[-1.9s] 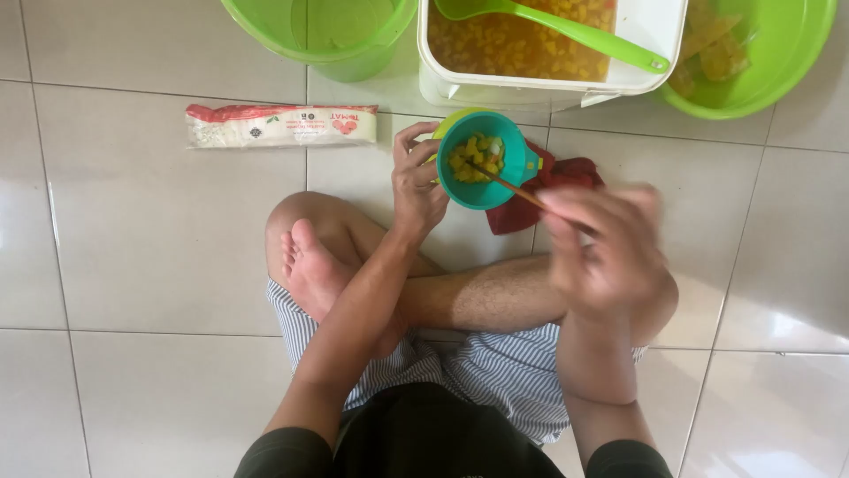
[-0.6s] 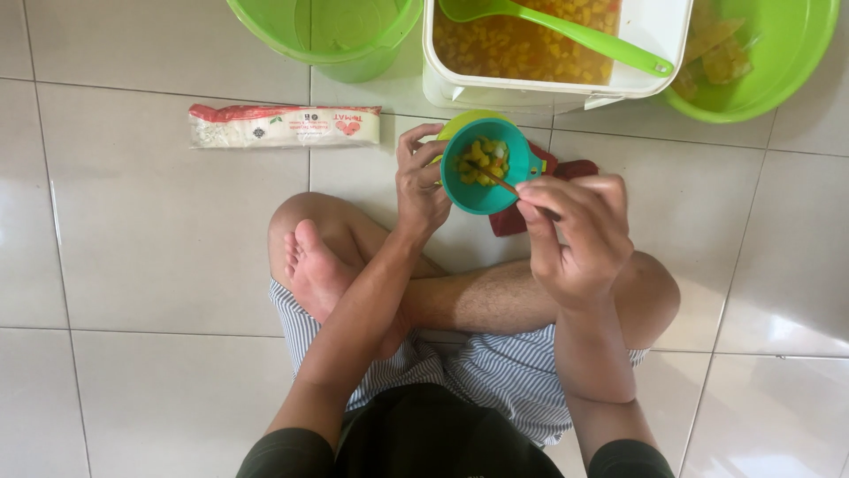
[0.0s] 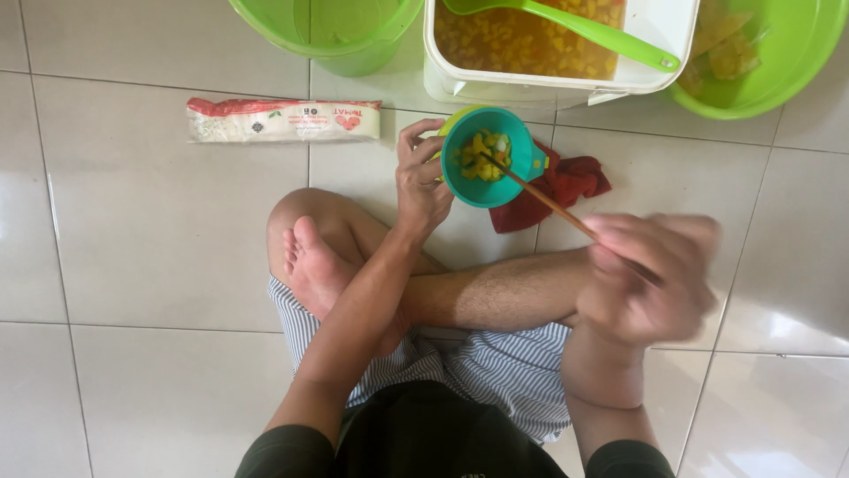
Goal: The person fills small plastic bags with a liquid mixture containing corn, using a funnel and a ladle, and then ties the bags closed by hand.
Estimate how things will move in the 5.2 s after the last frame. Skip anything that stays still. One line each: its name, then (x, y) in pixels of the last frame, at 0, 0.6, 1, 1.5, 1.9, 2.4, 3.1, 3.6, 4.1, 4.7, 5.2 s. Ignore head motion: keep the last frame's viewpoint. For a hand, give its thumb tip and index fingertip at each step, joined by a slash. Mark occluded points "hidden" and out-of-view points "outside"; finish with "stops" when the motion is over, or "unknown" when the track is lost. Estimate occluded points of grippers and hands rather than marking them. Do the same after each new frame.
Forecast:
brown wooden chopstick: (562, 212) (524, 193) (530, 190) (530, 200) (524, 193) (557, 214) (519, 188) (537, 197) (544, 224) (536, 207) (516, 189)
right hand: (613, 238)/(600, 241) (525, 191)/(526, 194) (535, 188)/(532, 193) (541, 203)/(541, 198) (531, 195)/(532, 192) (581, 241)/(585, 238) (524, 189)/(522, 183) (548, 203)/(548, 194) (566, 253)/(563, 245) (535, 215)/(538, 207) (522, 191)/(516, 188)

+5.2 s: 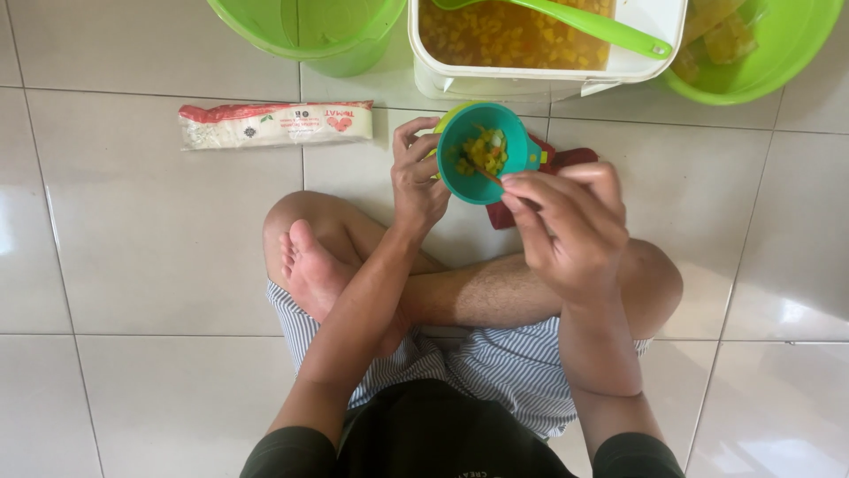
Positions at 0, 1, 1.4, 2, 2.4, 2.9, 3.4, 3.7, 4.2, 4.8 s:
teal plastic funnel: (483, 154) (481, 155) (482, 154) (484, 156) (483, 155) (483, 154) (487, 157) (503, 153) (500, 158) (496, 160)
brown wooden chopstick: (504, 186) (551, 198) (555, 207) (509, 172) (549, 232) (513, 202) (517, 206) (577, 234) (589, 236) (523, 191)
left hand: (472, 163)/(468, 150) (462, 156)/(466, 160) (472, 162)/(468, 152) (462, 155)/(468, 161) (460, 153)/(467, 161) (473, 162)/(470, 150) (456, 153)/(460, 163) (473, 149)/(475, 156) (474, 156)/(476, 163) (480, 163)/(477, 160)
right hand: (511, 187)/(505, 185) (580, 216)/(574, 206) (573, 224)/(574, 221) (508, 174)/(508, 171) (580, 256)/(581, 251) (512, 204)/(512, 206) (526, 216)/(529, 207) (638, 277)/(640, 263) (643, 270)/(642, 256) (529, 193)/(530, 193)

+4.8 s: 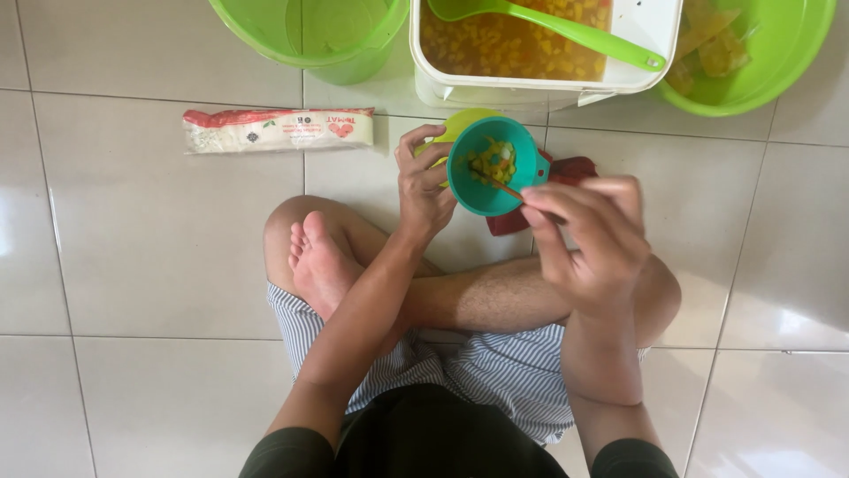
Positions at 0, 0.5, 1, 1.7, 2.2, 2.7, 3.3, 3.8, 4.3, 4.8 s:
brown wooden chopstick: (519, 197) (548, 194) (564, 207) (579, 220) (574, 211) (518, 182) (537, 200) (558, 221) (557, 206) (504, 185)
right hand: (525, 199)/(526, 199) (577, 205)/(572, 198) (616, 227)/(601, 218) (600, 241)/(603, 236) (611, 234)/(614, 228) (525, 179)/(523, 179) (552, 206)/(553, 203) (585, 250)/(591, 239) (587, 233)/(586, 221) (504, 187)/(503, 182)

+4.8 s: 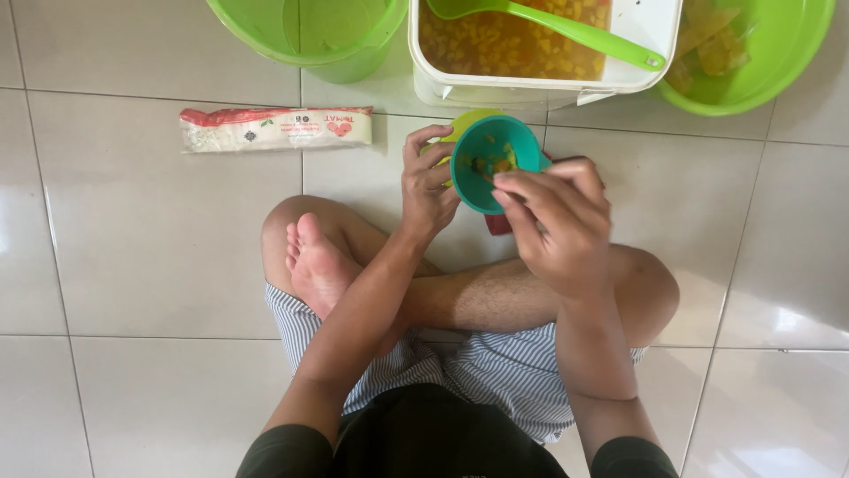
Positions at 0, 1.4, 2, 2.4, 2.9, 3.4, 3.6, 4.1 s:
brown wooden chopstick: (500, 185) (526, 197) (578, 215) (540, 203) (581, 220) (586, 223) (546, 206) (564, 223)
right hand: (500, 187)/(500, 182) (531, 196)/(541, 204) (634, 240)/(615, 227) (573, 220)/(573, 216) (639, 248)/(620, 234) (635, 251)/(635, 243) (583, 225)/(579, 217) (611, 248)/(603, 234)

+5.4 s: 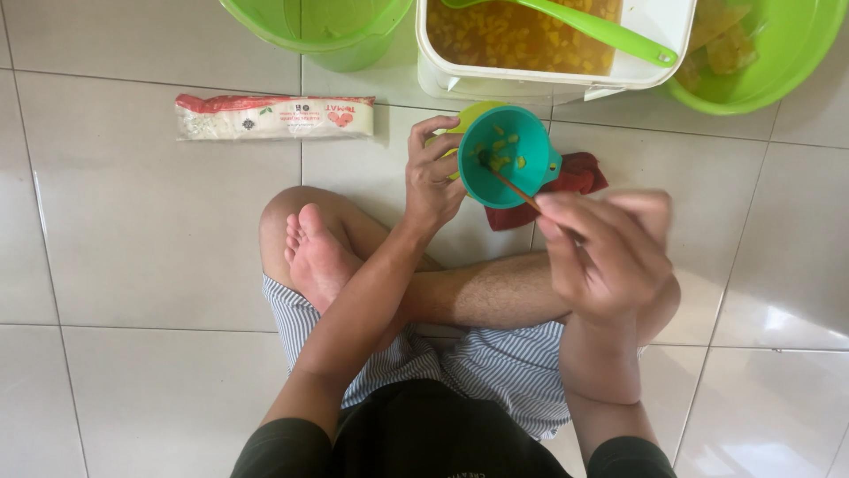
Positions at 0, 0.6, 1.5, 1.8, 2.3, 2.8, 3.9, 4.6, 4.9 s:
brown wooden chopstick: (533, 203) (566, 221) (547, 201) (549, 199) (599, 196) (594, 217) (576, 206) (525, 186) (559, 191)
right hand: (535, 207)/(543, 208) (611, 250)/(610, 245) (569, 214)/(569, 204) (577, 214)/(576, 209) (646, 223)/(640, 219) (649, 249)/(636, 243) (640, 246)/(618, 227) (530, 190)/(531, 187) (596, 208)/(591, 200)

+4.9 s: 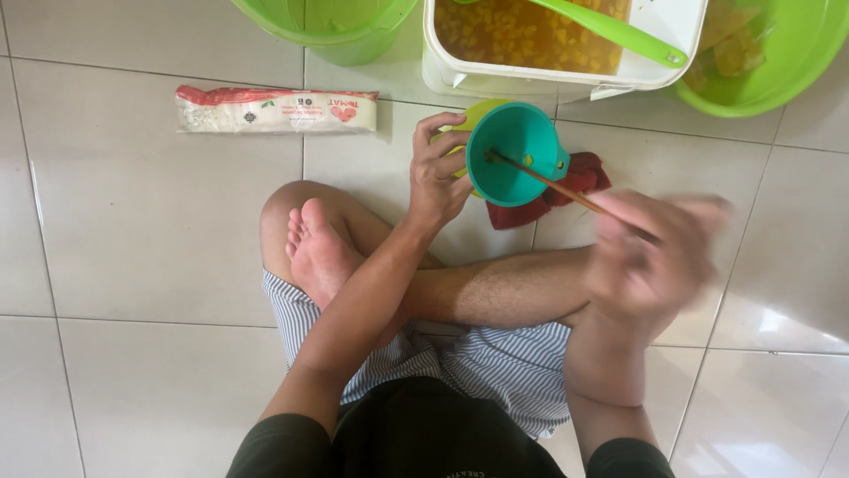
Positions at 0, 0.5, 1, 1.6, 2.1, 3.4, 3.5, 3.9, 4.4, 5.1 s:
brown wooden chopstick: (568, 193) (565, 213) (546, 196) (549, 196) (557, 195) (521, 177) (564, 191) (565, 195) (615, 196) (562, 193)
right hand: (605, 211)/(599, 202) (606, 241)/(598, 227) (565, 205)/(562, 198) (571, 205)/(570, 200) (586, 209)/(587, 208) (523, 176)/(520, 173) (600, 204)/(592, 199) (599, 212)/(591, 209) (673, 239)/(673, 228) (596, 206)/(590, 204)

